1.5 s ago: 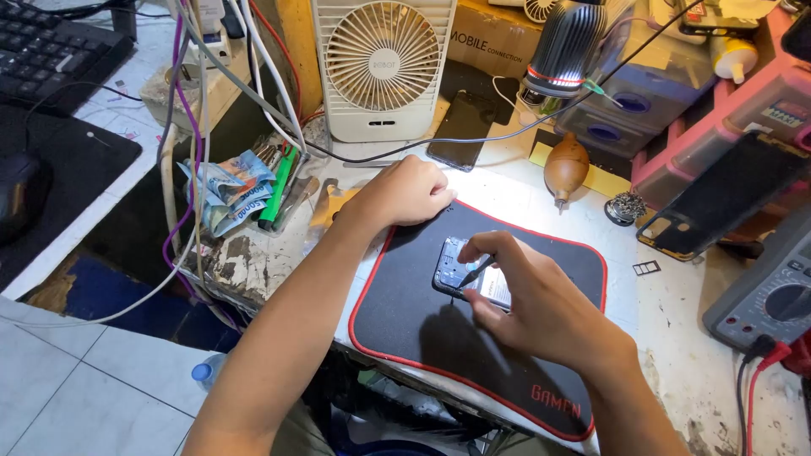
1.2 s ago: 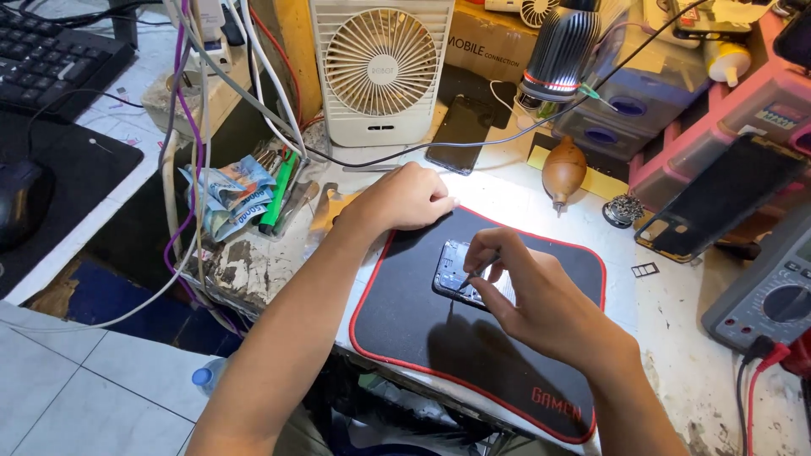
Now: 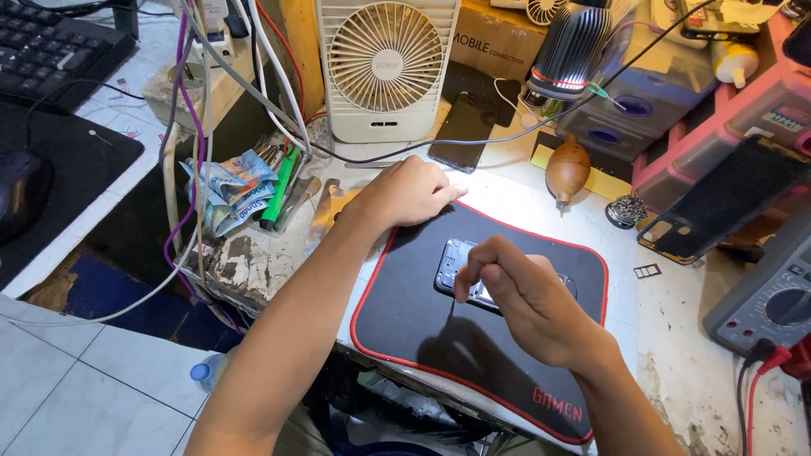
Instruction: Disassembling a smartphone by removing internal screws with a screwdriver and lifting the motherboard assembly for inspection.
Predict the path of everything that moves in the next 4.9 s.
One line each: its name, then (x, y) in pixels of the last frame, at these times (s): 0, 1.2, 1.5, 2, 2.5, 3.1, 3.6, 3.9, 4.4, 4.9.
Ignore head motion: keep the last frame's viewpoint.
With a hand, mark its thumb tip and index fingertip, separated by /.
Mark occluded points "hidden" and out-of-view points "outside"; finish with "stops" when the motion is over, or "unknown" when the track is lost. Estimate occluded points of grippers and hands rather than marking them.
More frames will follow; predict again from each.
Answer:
precision screwdriver: (470, 279) (489, 263) (482, 268) (490, 265) (490, 268) (535, 233) (500, 255) (483, 259) (474, 259) (472, 255)
left hand: (464, 190)/(419, 204) (464, 190)/(422, 209) (462, 190)/(421, 208) (470, 196)/(434, 201) (474, 219)/(458, 230) (475, 246)/(478, 247) (441, 196)/(425, 202) (436, 194)/(422, 203) (439, 196)/(425, 209) (438, 195)/(424, 210)
right hand: (487, 269)/(472, 280) (467, 285)/(492, 245) (463, 292)/(479, 252) (471, 285)/(480, 246) (479, 292)/(482, 253) (507, 246)/(545, 204) (469, 271)/(492, 228) (456, 277)/(474, 236) (453, 272)/(458, 234) (451, 266)/(461, 235)

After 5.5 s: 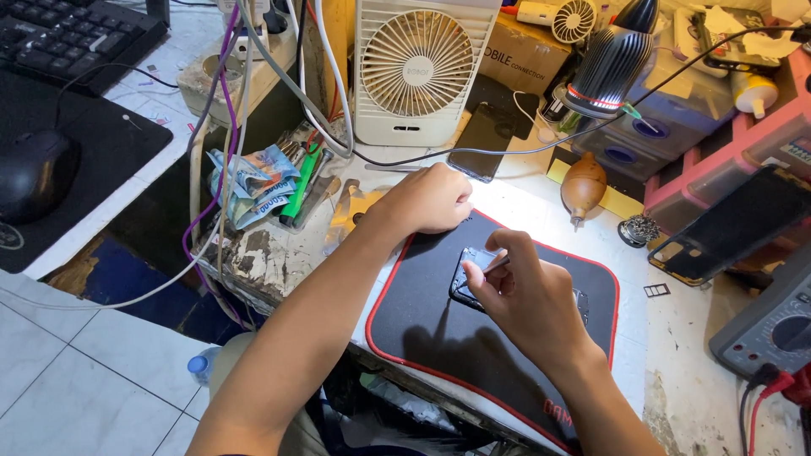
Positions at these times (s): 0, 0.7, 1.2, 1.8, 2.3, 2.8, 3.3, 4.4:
precision screwdriver: (495, 263) (487, 272) (489, 268) (495, 268) (490, 273) (494, 270) (488, 273) (579, 231)
left hand: (458, 200)/(443, 215) (455, 212)/(453, 217) (448, 197)/(459, 211) (458, 193)/(461, 206) (456, 194)/(459, 207) (454, 195)/(457, 208) (453, 195)/(456, 208) (513, 248)/(515, 247)
right hand: (475, 273)/(489, 245) (462, 284)/(484, 259) (476, 287)/(483, 256) (475, 284)/(482, 248) (479, 292)/(479, 252) (479, 285)/(490, 246) (477, 293)/(480, 250) (556, 228)/(603, 205)

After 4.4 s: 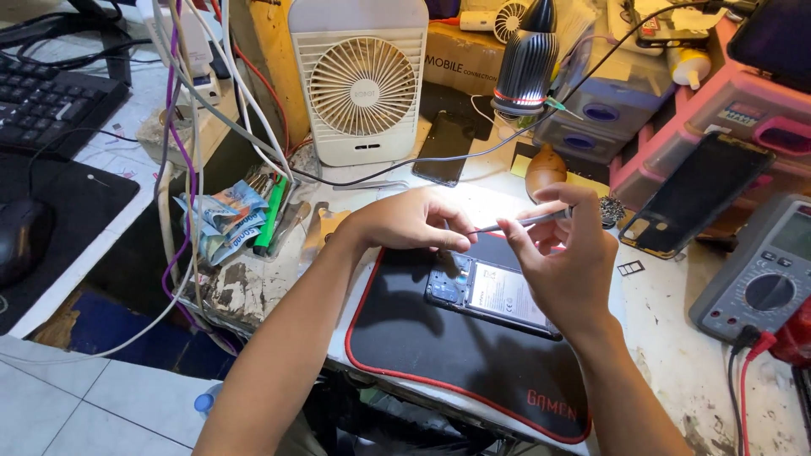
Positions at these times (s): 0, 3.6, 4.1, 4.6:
precision screwdriver: (527, 222) (479, 265) stops
left hand: (471, 247)/(476, 245) (425, 200)/(413, 212) (429, 201)/(420, 211) (429, 206)/(429, 210)

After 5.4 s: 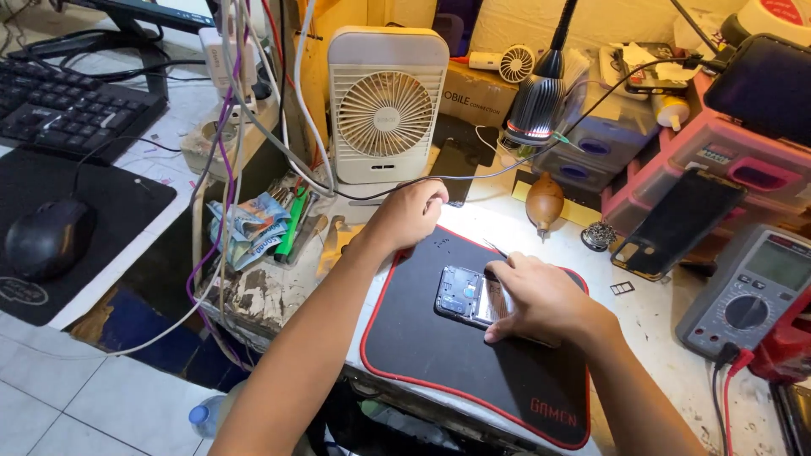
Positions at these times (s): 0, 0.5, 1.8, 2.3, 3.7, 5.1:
opened smartphone with exposed battery: (495, 303) (506, 292) (507, 292) (504, 312) (504, 318) (508, 308)
left hand: (436, 201)/(443, 203) (460, 245)/(462, 261) (483, 235)/(491, 239) (499, 270)/(521, 272) (511, 283)/(531, 291) (505, 237)/(501, 259)
right hand: (488, 343)/(494, 275) (490, 331)/(509, 271) (490, 313)/(498, 252) (484, 320)/(506, 266) stops

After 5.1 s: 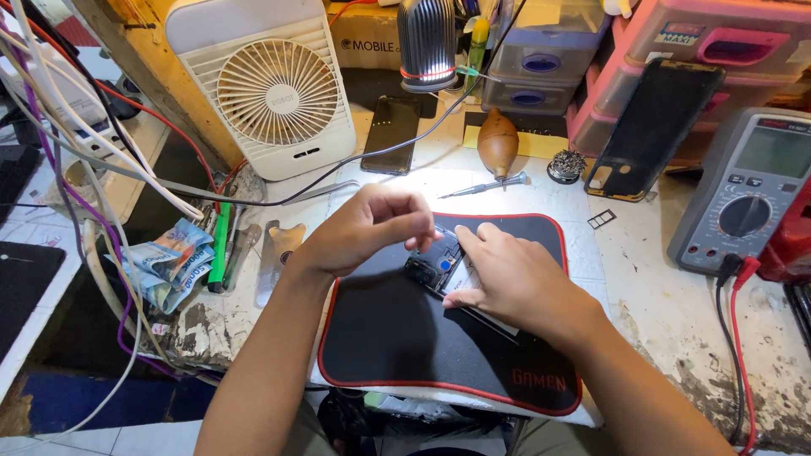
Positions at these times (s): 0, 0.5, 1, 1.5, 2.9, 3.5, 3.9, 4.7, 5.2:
opened smartphone with exposed battery: (469, 284) (455, 297) (454, 306) (454, 306) (454, 309) (456, 309) (457, 310) (464, 289) (464, 285)
small round blue fingerprint sensor: (445, 266) (445, 266) (395, 308) (404, 307) (408, 204) (402, 205) (409, 214) (410, 213) hidden
left hand: (427, 217)/(433, 242) (401, 177)/(399, 202) (390, 171)/(396, 193) (390, 171)/(395, 192) (410, 204)/(412, 208) (398, 201)/(400, 208) (400, 205)/(403, 212) (412, 248)/(431, 255) (413, 244)/(436, 249)
right hand: (444, 301)/(460, 236) (440, 325)/(437, 270) (437, 309)/(429, 291) (435, 289)/(433, 291) (454, 343)/(456, 273) (453, 357)/(456, 282) (454, 358)/(458, 282) (446, 271)/(454, 212) (484, 204)/(473, 203)

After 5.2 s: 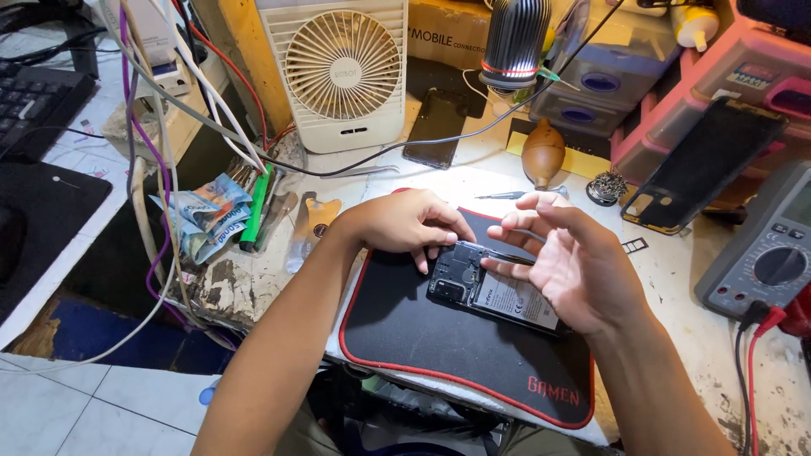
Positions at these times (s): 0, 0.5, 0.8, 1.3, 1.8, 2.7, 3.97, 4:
precision screwdriver: (517, 195) (517, 195) (517, 195) (517, 195) (522, 197) (521, 225) (478, 235) (478, 236)
left hand: (454, 238)/(474, 247) (451, 232)/(472, 247) (450, 232)/(472, 246) (453, 255)/(467, 250) (455, 237)/(467, 243) (479, 243)/(492, 241) (455, 201)/(463, 209) (454, 200)/(463, 208)
right hand: (541, 210)/(527, 207) (548, 204)/(530, 203) (541, 206)/(518, 205) (560, 209)/(554, 196) (528, 200)/(528, 193) (491, 238)/(512, 191) (481, 254)/(468, 202) (481, 257)/(470, 202)

